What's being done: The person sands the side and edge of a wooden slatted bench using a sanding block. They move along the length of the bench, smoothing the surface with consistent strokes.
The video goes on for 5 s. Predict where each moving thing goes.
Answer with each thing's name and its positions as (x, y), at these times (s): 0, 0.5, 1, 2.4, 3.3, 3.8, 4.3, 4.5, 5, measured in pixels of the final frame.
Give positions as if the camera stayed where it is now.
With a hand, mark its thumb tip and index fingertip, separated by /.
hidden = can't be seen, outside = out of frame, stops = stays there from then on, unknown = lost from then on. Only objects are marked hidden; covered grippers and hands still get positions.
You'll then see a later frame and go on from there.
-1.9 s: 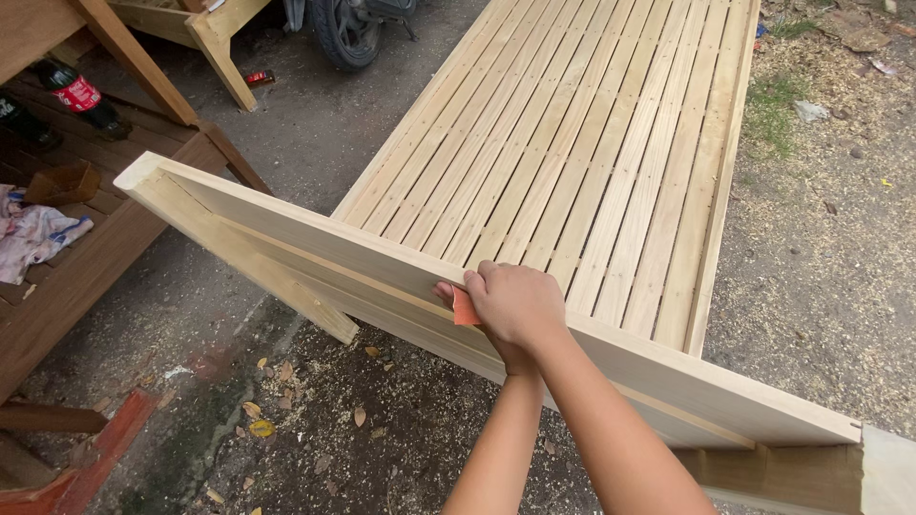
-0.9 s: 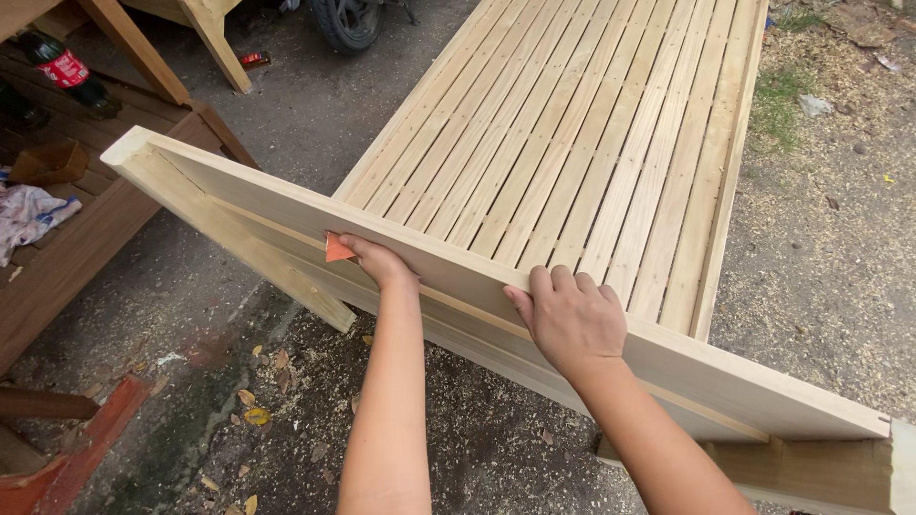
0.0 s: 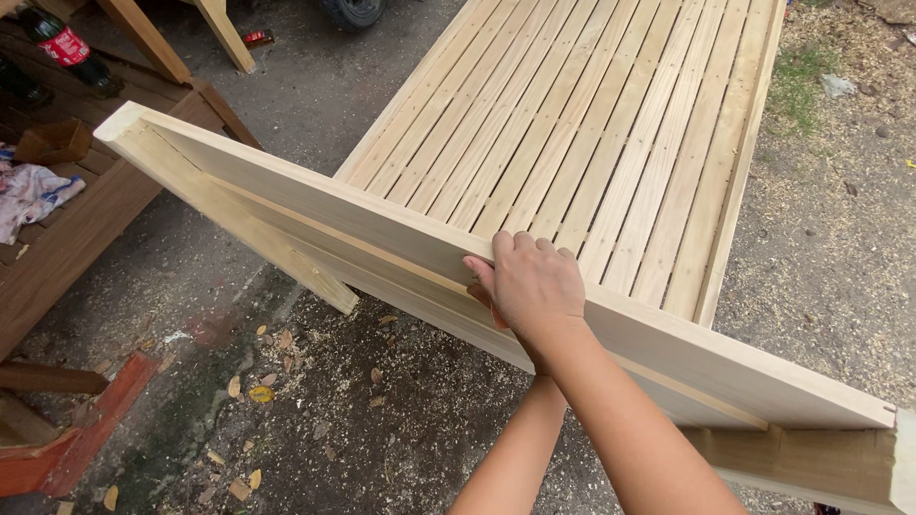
orange sandpaper sheet: (497, 316) (513, 319) (530, 322) (565, 336) (350, 241) (305, 227) (294, 221) (344, 246) (361, 255)
left hand: (513, 285)/(531, 265) (532, 306)/(540, 280) (542, 312)/(530, 285) (576, 317)/(529, 303) (353, 230)/(353, 221) (317, 219)/(348, 211) (300, 210)/(317, 203) (341, 234)/(344, 229) (342, 239)/(362, 233)
right hand: (467, 259)/(511, 262) (506, 279)/(532, 258) (611, 322)/(642, 310) (630, 327)/(664, 320) (485, 266)/(529, 267) (422, 239)/(469, 242) (416, 238)/(464, 243) stops

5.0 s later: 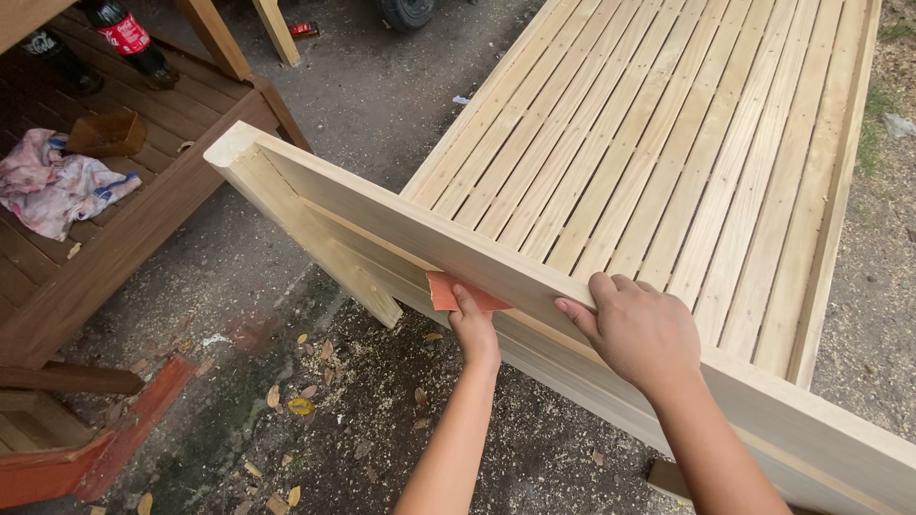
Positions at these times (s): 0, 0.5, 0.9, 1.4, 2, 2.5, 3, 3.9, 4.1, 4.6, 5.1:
orange sandpaper sheet: (455, 293) (466, 293) (453, 279) (419, 266) (462, 297) (472, 302) (483, 304) (426, 274) (483, 304) (491, 313) (464, 293)
left hand: (441, 277)/(453, 268) (450, 279)/(468, 273) (447, 276)/(463, 268) (433, 262)/(449, 258) (457, 284)/(465, 278) (475, 292)/(477, 284) (486, 296)/(468, 282) (443, 272)/(444, 262) (483, 294)/(474, 285) (491, 302)/(482, 291) (471, 288)/(459, 277)

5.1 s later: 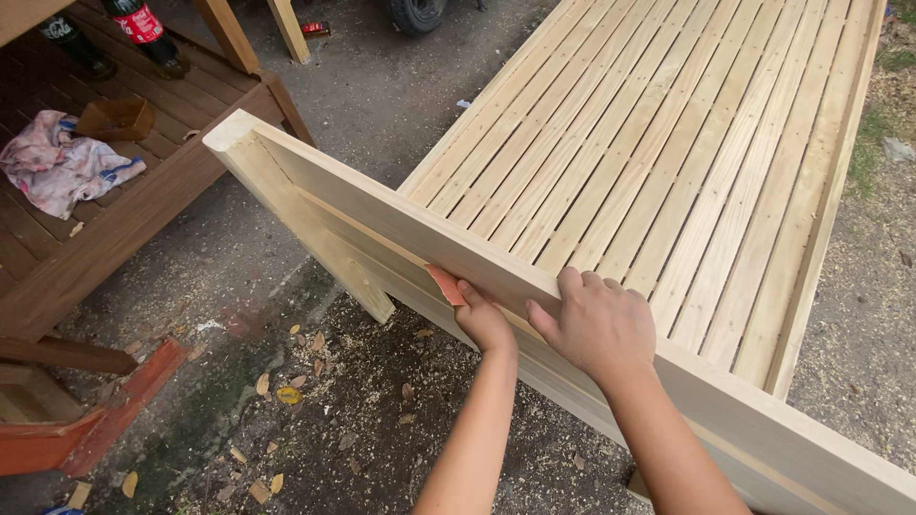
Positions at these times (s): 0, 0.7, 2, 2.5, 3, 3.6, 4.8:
orange sandpaper sheet: (448, 286) (484, 314) (558, 350) (635, 393) (657, 404) (657, 402) (497, 312)
left hand: (455, 281)/(445, 271) (481, 301)/(473, 288) (555, 338)/(554, 327) (619, 376)/(606, 361) (643, 388)/(630, 371) (640, 384)/(629, 365) (473, 291)/(480, 281)
right hand: (530, 306)/(579, 302) (529, 306)/(577, 301) (683, 374)/(715, 375) (802, 418)/(809, 430) (799, 415)/(814, 436) (788, 419)/(813, 433) (577, 315)/(625, 325)

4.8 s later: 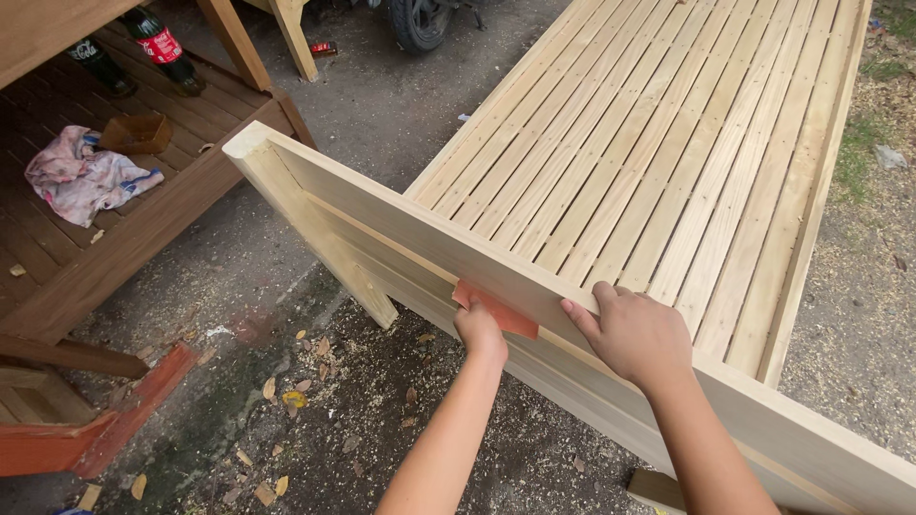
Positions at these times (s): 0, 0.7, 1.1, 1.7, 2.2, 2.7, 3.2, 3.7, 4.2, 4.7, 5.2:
orange sandpaper sheet: (492, 308) (410, 260) (442, 278) (411, 263) (399, 242) (403, 218) (403, 210) (388, 214) (438, 245) (420, 242) (383, 234)
left hand: (470, 287)/(477, 279) (395, 244)/(403, 236) (417, 255)/(425, 248) (406, 248)/(416, 241) (400, 229)/(384, 226) (413, 206)/(387, 184) (411, 199)/(391, 178) (384, 199)/(357, 195) (427, 227)/(399, 220) (401, 221)/(382, 215) (378, 221)/(371, 214)
right hand: (563, 303)/(608, 314) (519, 280)/(568, 296) (500, 271)/(549, 286) (487, 265)/(537, 280) (488, 265)/(538, 282) (492, 259)/(535, 278) (484, 256)/(529, 278) (481, 262)/(527, 278) (484, 264)/(528, 279) (482, 265)/(527, 278) (476, 262)/(523, 273)

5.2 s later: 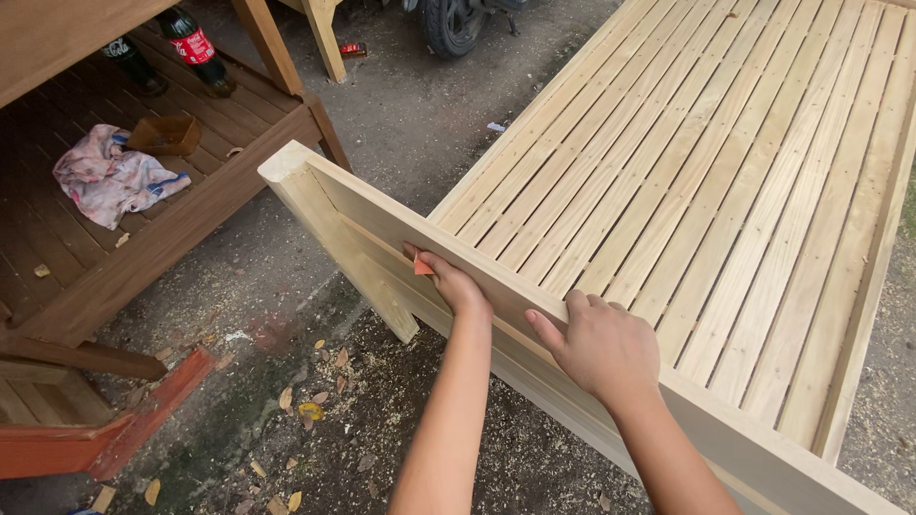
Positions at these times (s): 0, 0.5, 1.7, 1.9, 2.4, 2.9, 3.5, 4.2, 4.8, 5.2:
orange sandpaper sheet: (422, 266) (395, 255) (586, 391) (618, 427) (770, 445) (651, 369) (618, 367) (548, 350) (556, 353) (614, 397)
left hand: (419, 254)/(409, 243) (396, 245)/(394, 236) (574, 342)/(588, 338) (634, 370)/(634, 360) (516, 276)/(516, 262) (479, 257)/(458, 246) (455, 249)/(433, 239) (462, 254)/(447, 241) (458, 247)/(438, 237) (457, 246)/(436, 234)
right hand: (530, 313)/(581, 325) (529, 322)/(580, 327) (644, 394)/(627, 342) (666, 412)/(629, 358) (714, 438)/(794, 401) (616, 376)/(689, 351) (621, 334)/(651, 385) (544, 329)/(586, 356) (551, 334)/(589, 357) (616, 377)/(639, 379)

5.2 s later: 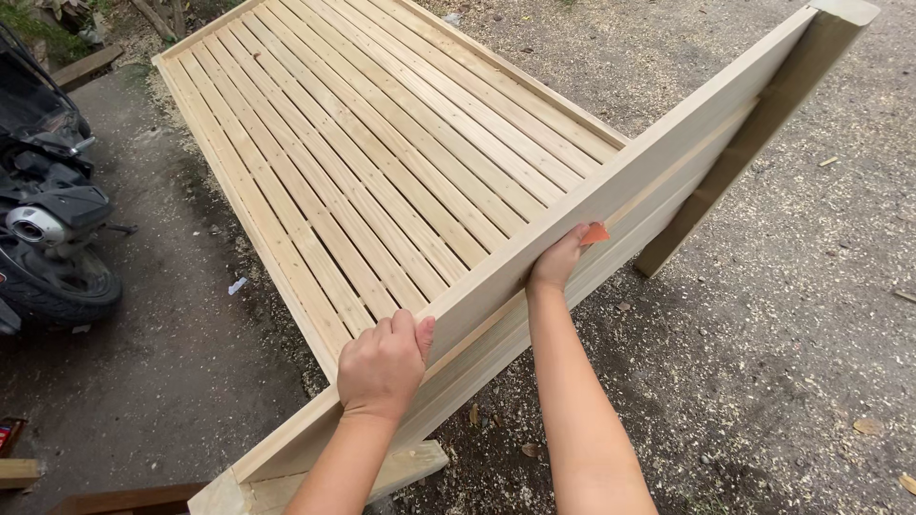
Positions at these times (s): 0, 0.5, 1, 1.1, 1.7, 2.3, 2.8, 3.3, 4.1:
orange sandpaper sheet: (593, 235) (544, 273) (456, 345) (506, 302) (475, 327) (460, 341) (587, 239) (621, 212) (624, 201)
right hand: (582, 224)/(578, 214) (538, 257)/(565, 245) (453, 322)/(491, 298) (501, 284)/(534, 266) (473, 307)/(508, 284) (461, 320)/(497, 295) (578, 233)/(583, 218) (612, 201)/(625, 191) (603, 200)/(620, 185)

